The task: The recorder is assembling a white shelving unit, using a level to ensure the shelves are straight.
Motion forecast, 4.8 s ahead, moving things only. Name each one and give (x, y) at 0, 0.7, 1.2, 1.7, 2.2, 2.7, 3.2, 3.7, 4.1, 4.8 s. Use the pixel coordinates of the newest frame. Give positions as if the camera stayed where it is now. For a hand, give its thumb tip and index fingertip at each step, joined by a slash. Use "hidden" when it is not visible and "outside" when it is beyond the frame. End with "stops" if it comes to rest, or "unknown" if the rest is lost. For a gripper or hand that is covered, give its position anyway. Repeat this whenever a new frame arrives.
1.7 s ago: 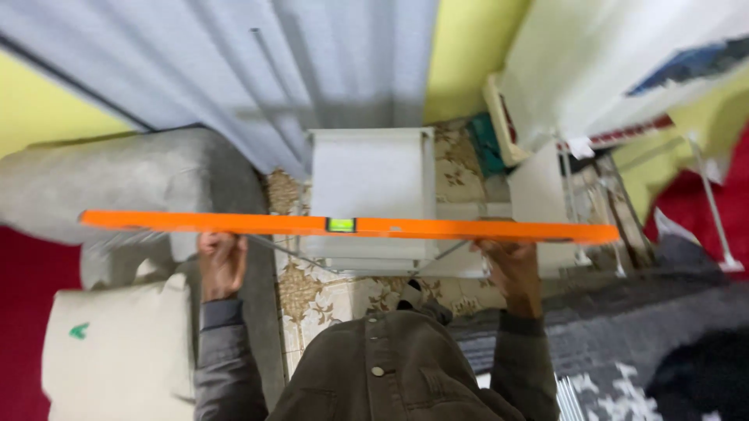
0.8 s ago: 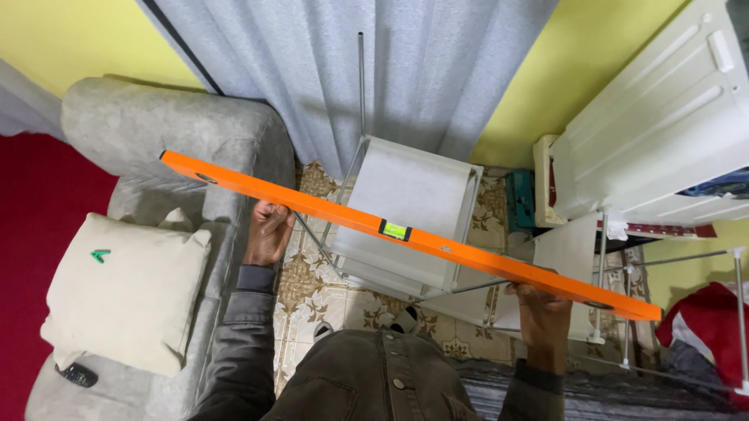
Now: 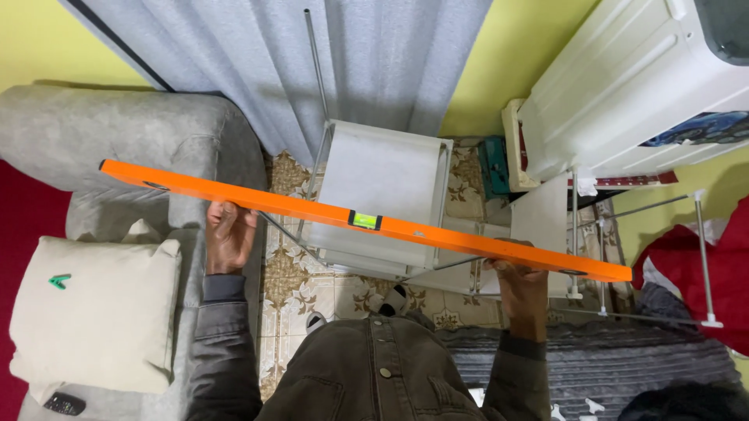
orange spirit level: (366, 223) (399, 208) (404, 207) (392, 205) (395, 203) (379, 193) (369, 196) (365, 193) (347, 226) (347, 226)
left hand: (228, 204)/(233, 192) (262, 194)/(265, 183) (316, 221)/(321, 211) (326, 235)/(327, 224) (369, 261)/(371, 265) (370, 245)/(364, 250) (368, 242)/(363, 249) (373, 254)/(366, 254) (401, 292)/(382, 277) (416, 291)/(401, 277)
right hand: (497, 262)/(500, 247) (563, 253)/(552, 236) (495, 228)/(486, 225) (473, 224)/(465, 222) (470, 225)/(461, 224) (461, 210)/(449, 209) (454, 206)/(442, 206) (448, 204)/(437, 209) (443, 265)/(440, 259) (404, 282)/(407, 275)

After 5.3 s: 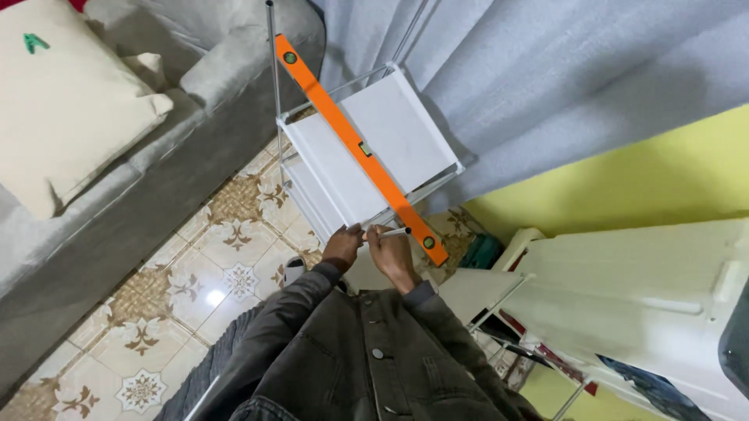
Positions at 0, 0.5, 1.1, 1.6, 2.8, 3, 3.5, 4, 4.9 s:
orange spirit level: (359, 152) (359, 152) (359, 152) (359, 152) (359, 152) (359, 152) (359, 152) (388, 149) (428, 127)
left hand: (362, 244)/(362, 237) (359, 240)/(367, 224) (360, 239)/(364, 224) (352, 242)/(356, 218) (355, 237)/(360, 232) (354, 236)/(360, 226) (343, 231)/(344, 224) (343, 237)/(343, 235) (376, 111)/(391, 117)
right hand: (370, 228)/(368, 237) (371, 224)/(371, 237) (372, 222)/(371, 233) (379, 216)/(376, 229) (364, 224)/(366, 236) (368, 241)/(372, 244) (429, 224)/(411, 223) (455, 220)/(439, 213) (473, 241)/(467, 231)

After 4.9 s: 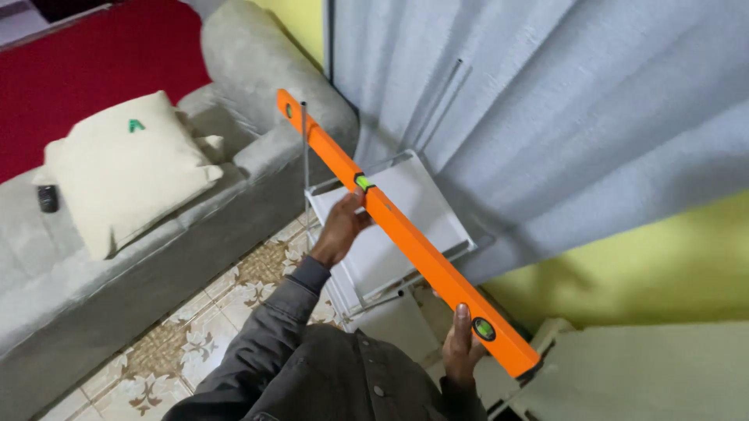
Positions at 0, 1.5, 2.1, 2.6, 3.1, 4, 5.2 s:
orange spirit level: (367, 193) (293, 154) (375, 168) (349, 141) (353, 135) (369, 165) (354, 167)
left hand: (356, 191)/(373, 195) (283, 151)/(302, 147) (328, 127)/(343, 122) (365, 130)/(378, 126) (348, 121)/(367, 124) (315, 77)/(324, 97) (301, 89)/(303, 108)
right hand: (461, 306)/(456, 295) (466, 290)/(466, 279) (451, 285)/(463, 272) (471, 290)/(488, 280) (469, 290)/(482, 283) (457, 307)/(467, 297) (454, 309)/(475, 302)

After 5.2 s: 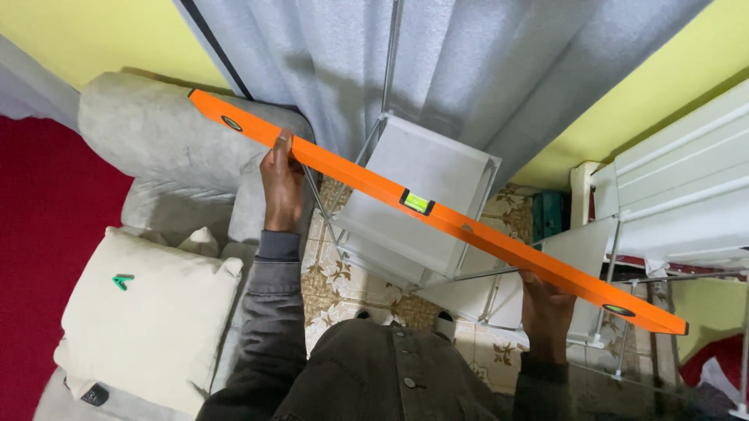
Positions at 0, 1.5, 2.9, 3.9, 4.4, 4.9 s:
left hand: (284, 133)/(294, 151) (283, 133)/(293, 153) (280, 141)/(302, 146) (260, 166)/(295, 165) (280, 148)/(299, 148) (280, 169)/(303, 171)
right hand: (524, 273)/(541, 258) (524, 281)/(538, 265) (525, 286)/(535, 266) (523, 296)/(540, 270) (553, 298)/(549, 274) (551, 247)/(533, 237)

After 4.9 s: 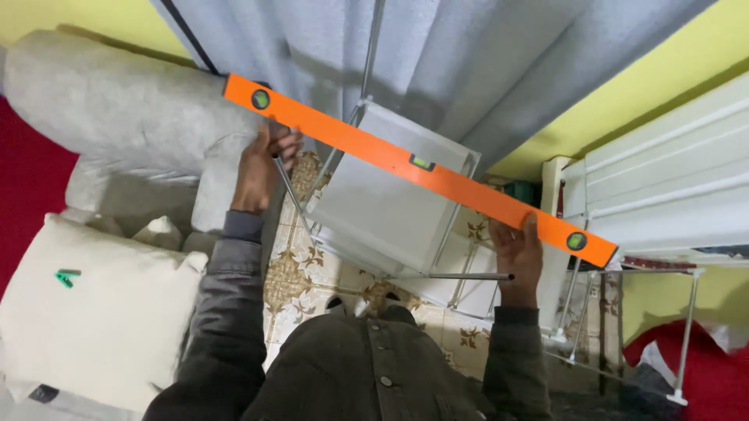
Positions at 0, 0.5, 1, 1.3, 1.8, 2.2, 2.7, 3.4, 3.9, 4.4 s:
orange spirit level: (419, 170) (390, 191) (366, 206) (368, 199) (427, 234) stops
left hand: (257, 129)/(283, 132) (269, 276)/(282, 267) (304, 305)/(312, 297) (316, 301)/(322, 293) (338, 271)/(346, 269) (294, 244)/(300, 238) (292, 221)/(299, 214) (334, 242)/(343, 238) (334, 258)/(343, 257) (339, 250)/(342, 246)
right hand: (535, 222)/(518, 211) (477, 226)/(463, 222) (448, 231)/(434, 228) (445, 225)/(438, 229) (444, 258)/(439, 258) (437, 290)/(426, 282) (407, 306)/(413, 302) (365, 266)/(372, 266) (345, 256)/(355, 250) (340, 247)/(353, 243)

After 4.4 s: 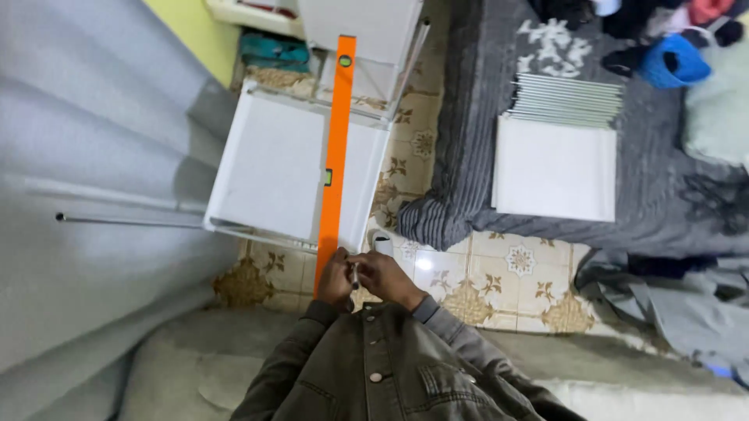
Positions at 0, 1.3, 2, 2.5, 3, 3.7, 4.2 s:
orange spirit level: (335, 178) (335, 178) (335, 178) (316, 170) (310, 158) (343, 87) (395, 145)
left hand: (356, 266)/(351, 263) (353, 265)/(352, 265) (347, 268)/(348, 264) (321, 258)/(298, 242) (299, 257)/(279, 236) (337, 272)/(325, 241) (374, 149)/(409, 162)
right hand: (355, 274)/(349, 260) (344, 264)/(351, 269) (341, 271)/(350, 267) (356, 265)/(359, 251) (352, 241)/(352, 228) (338, 200)/(326, 174) (387, 257)/(379, 226)

